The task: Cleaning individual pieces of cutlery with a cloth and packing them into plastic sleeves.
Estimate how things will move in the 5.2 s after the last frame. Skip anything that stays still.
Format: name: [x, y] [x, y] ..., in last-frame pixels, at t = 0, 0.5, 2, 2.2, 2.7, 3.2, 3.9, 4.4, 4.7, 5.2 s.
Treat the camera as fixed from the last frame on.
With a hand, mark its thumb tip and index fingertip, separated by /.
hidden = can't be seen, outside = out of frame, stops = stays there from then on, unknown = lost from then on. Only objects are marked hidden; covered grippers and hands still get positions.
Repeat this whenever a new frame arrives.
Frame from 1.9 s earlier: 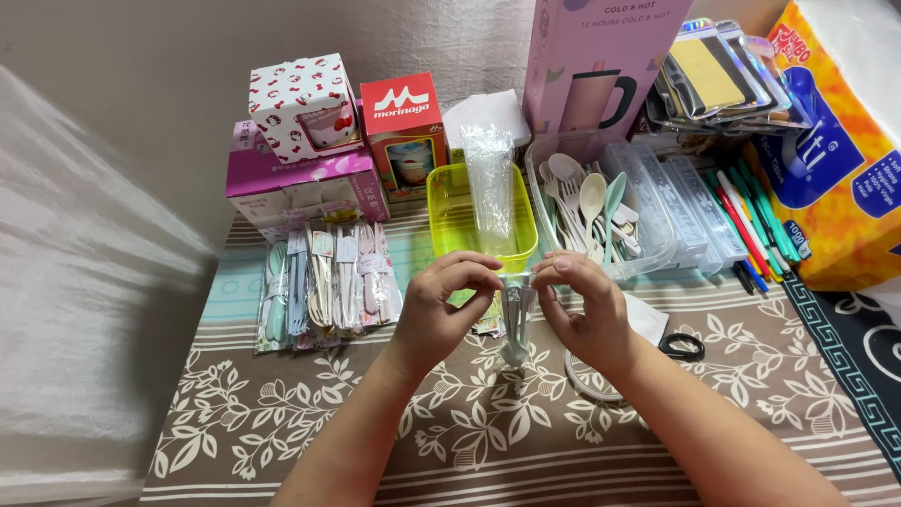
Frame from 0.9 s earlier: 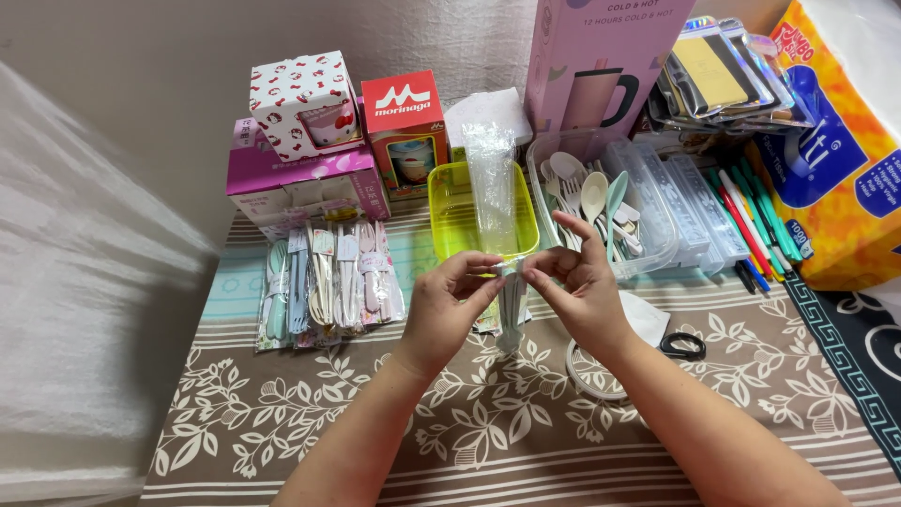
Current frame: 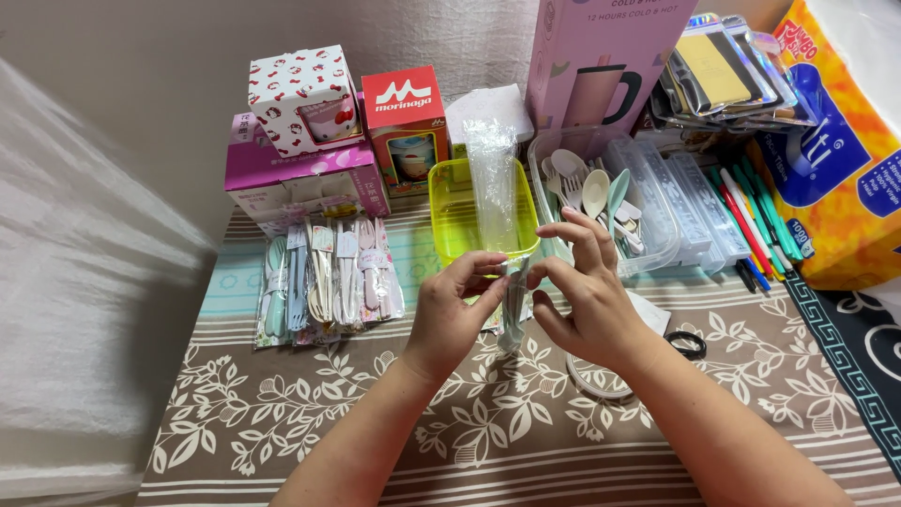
mint green cutlery set in clear sleeve: [512, 304] [511, 305] [465, 240] [466, 245] [544, 262] [543, 271] [412, 215] [228, 263] [272, 272] [288, 278]
left hand: [507, 279]/[507, 256] [508, 282]/[510, 259] [465, 250]/[468, 219] [445, 241]/[439, 199] [500, 301]/[515, 283] [525, 313]/[529, 281] [402, 269]/[397, 247] [233, 287]/[213, 262] [280, 287]/[264, 265] [300, 279]/[275, 271]
right hand: [538, 294]/[536, 287] [526, 283]/[536, 278] [493, 310]/[482, 303] [503, 297]/[495, 295] [601, 225]/[596, 213] [570, 245]/[570, 245] [510, 312]/[504, 269] [511, 314]/[505, 282] [512, 318]/[503, 293] [584, 250]/[582, 229]

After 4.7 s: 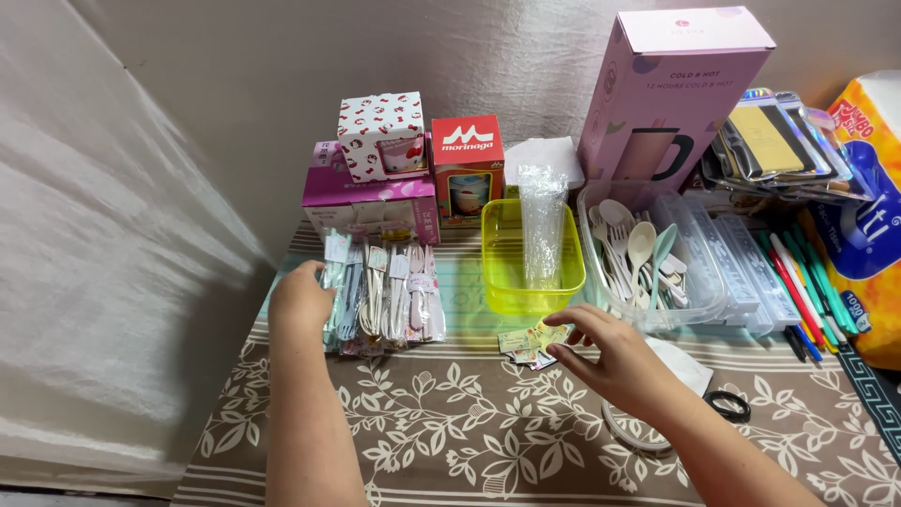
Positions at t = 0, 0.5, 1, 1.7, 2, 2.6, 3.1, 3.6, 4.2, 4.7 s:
mint green cutlery set in clear sleeve: [335, 282] [347, 289] stops
pair of beige chopsticks: hidden hidden hidden hidden hidden hidden hidden [651, 226] [644, 242] [686, 204]
left hand: [337, 297]/[325, 275] [356, 292]/[333, 282] [353, 284]/[325, 269] [509, 267]/[494, 224] [495, 271]/[482, 232] [501, 276]/[487, 236] [503, 277]/[487, 237] [502, 276]/[488, 236] [504, 277]/[488, 237] [550, 280]/[547, 243]
right hand: [555, 350]/[548, 325] [632, 292]/[630, 273] [726, 259]/[723, 249] [673, 227]/[655, 217] [631, 258]/[635, 253] [646, 254]/[655, 254] [644, 267]/[658, 262] [651, 241]/[654, 235] [646, 242]/[650, 242] [683, 189]/[680, 182]

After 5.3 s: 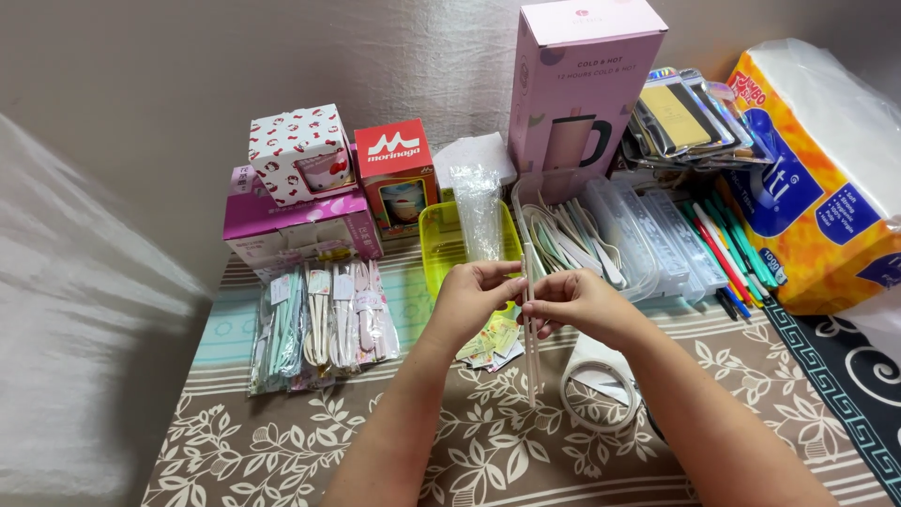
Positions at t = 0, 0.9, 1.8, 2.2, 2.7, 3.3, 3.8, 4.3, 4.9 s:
pair of beige chopsticks: [531, 323] [546, 406] stops
beige fork and knife: hidden [592, 241] [548, 368] [542, 397] stops
pale pink spoon: hidden hidden hidden hidden hidden [559, 198] [585, 178] [562, 209] [562, 209]
left hand: [523, 283]/[523, 264] [538, 334]/[542, 330] [529, 303]/[531, 279] [547, 346]/[552, 333] [542, 351]/[545, 333] [511, 333]/[510, 305] [494, 307]/[489, 279] stops
right hand: [523, 309]/[519, 305] [581, 229]/[581, 227] [547, 367]/[540, 376] [623, 234]/[615, 233] [581, 226]/[571, 223] [577, 232]/[583, 237] [603, 227]/[602, 218] [564, 271]/[571, 260] [590, 246]/[590, 242]

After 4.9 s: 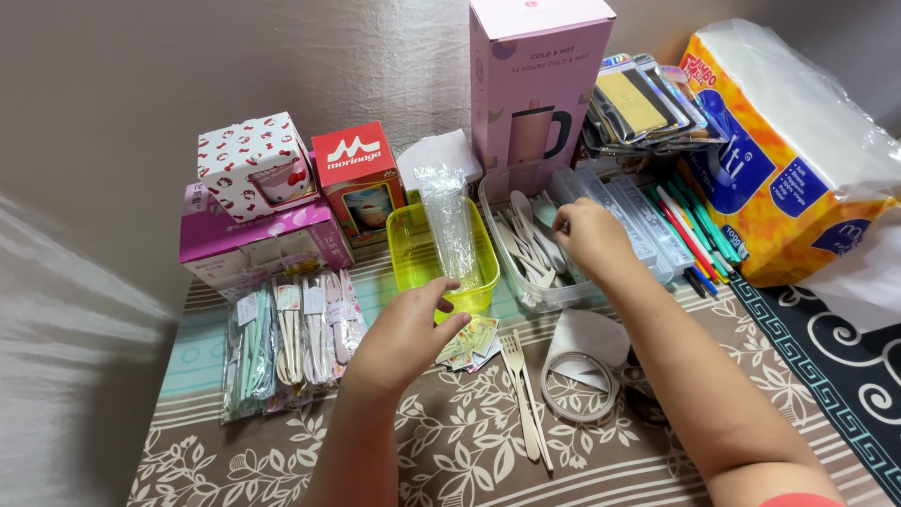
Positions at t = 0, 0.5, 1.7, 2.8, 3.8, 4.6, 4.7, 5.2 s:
beige spoon: hidden [516, 238] [454, 341] [527, 393] stops
empty clear plastic sleeve: hidden hidden hidden hidden [452, 239] [497, 332] [496, 360] [432, 489]
left hand: [463, 314]/[455, 280] [462, 315]/[455, 281] [452, 297]/[454, 296] [468, 290]/[470, 287] [449, 243]/[443, 246] [426, 314]/[421, 314] [423, 360]/[420, 358] [413, 457]/[400, 462]
right hand: [558, 237]/[558, 234] [534, 259]/[546, 262] [540, 272]/[529, 269] [583, 245]/[579, 237] [583, 266]/[577, 254] [583, 300]/[574, 287] [583, 314]/[574, 302] [620, 332]/[618, 322]

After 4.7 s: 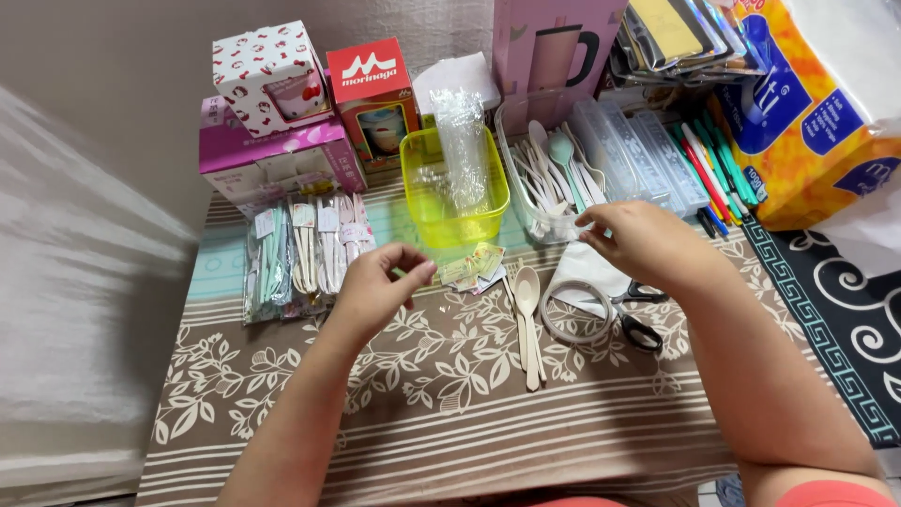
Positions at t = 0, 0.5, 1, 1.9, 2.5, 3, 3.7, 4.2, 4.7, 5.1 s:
beige spoon: [528, 313] [528, 313] [528, 313] [516, 283] [469, 284] [500, 276] [476, 247] [469, 270] [479, 290] [496, 278]
empty clear plastic sleeve: [500, 249] [435, 365] [423, 349] stops
white wiping cloth: [588, 277] [591, 278] [589, 273] [594, 197] [493, 259] [494, 267] [493, 312] [562, 229] [501, 252] [524, 253]
left hand: [433, 270]/[430, 270] [419, 358]/[407, 363] [544, 360]/[551, 328] [508, 309]/[508, 306] [478, 296]/[487, 277] [490, 304]/[498, 304] [465, 276]/[459, 272] [468, 289]/[478, 303] [479, 301]/[491, 311] [488, 302]/[500, 313]
right hand: [589, 237]/[583, 227] [625, 263]/[625, 255] [612, 271]/[615, 265] [628, 212]/[644, 194] [513, 296]/[481, 268] [511, 273]/[504, 260] [492, 286]/[485, 299] [590, 236]/[586, 222] [504, 299]/[483, 274] [528, 252]/[523, 232]

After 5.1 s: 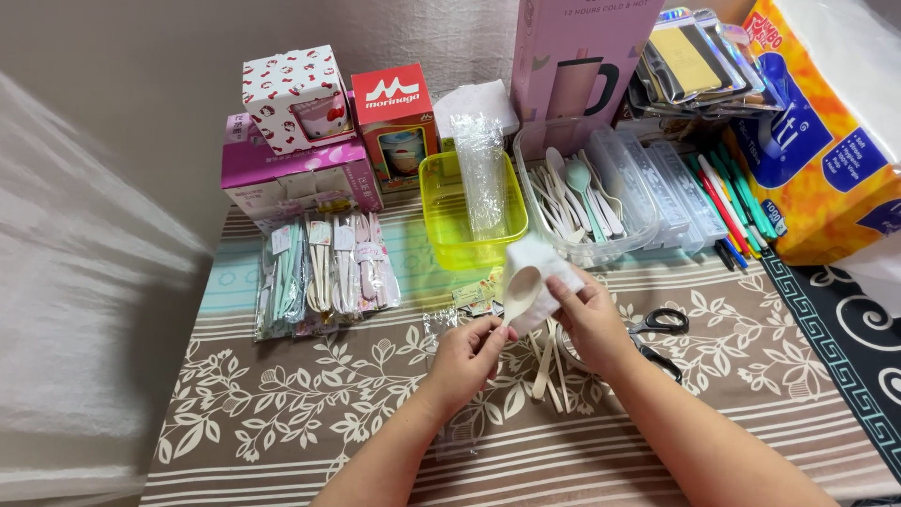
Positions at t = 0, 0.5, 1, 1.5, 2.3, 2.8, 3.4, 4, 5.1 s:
beige spoon: [512, 307] [537, 292] [488, 309] [494, 344] [491, 316] [504, 310] [528, 302] [514, 291] [510, 295]
white wiping cloth: [539, 280] [515, 295] [521, 356] [489, 299] [510, 273] [522, 281] [529, 282] [508, 319] [617, 307]
left hand: [503, 330]/[515, 342] [519, 339]/[513, 376] [497, 315]/[496, 290] [488, 319]/[499, 316] [494, 325]/[505, 320] [497, 328]/[511, 325] [511, 333]/[527, 350] [535, 358]/[478, 276] [474, 307]/[456, 291]
right hand: [545, 281]/[539, 260] [512, 288]/[513, 294] [501, 310]/[503, 347] [520, 325]/[493, 307] [522, 324]/[501, 293] [544, 291]/[531, 269] [536, 281]/[535, 285] [517, 309]/[518, 333] [555, 284]/[540, 277]

